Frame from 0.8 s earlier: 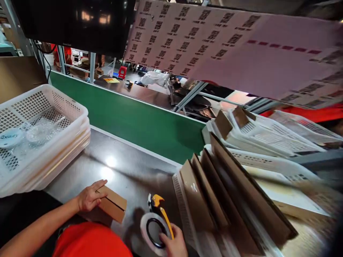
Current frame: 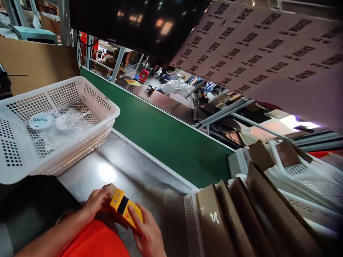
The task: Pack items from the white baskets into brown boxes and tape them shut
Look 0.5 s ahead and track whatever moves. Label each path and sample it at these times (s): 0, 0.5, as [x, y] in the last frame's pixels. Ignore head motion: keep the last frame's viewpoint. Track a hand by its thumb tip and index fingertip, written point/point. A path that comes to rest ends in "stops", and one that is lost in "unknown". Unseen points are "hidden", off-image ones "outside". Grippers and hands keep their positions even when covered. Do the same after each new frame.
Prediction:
left hand: [107, 186]/[113, 196] [107, 181]/[107, 189]
right hand: [139, 225]/[128, 207] [133, 231]/[124, 207]

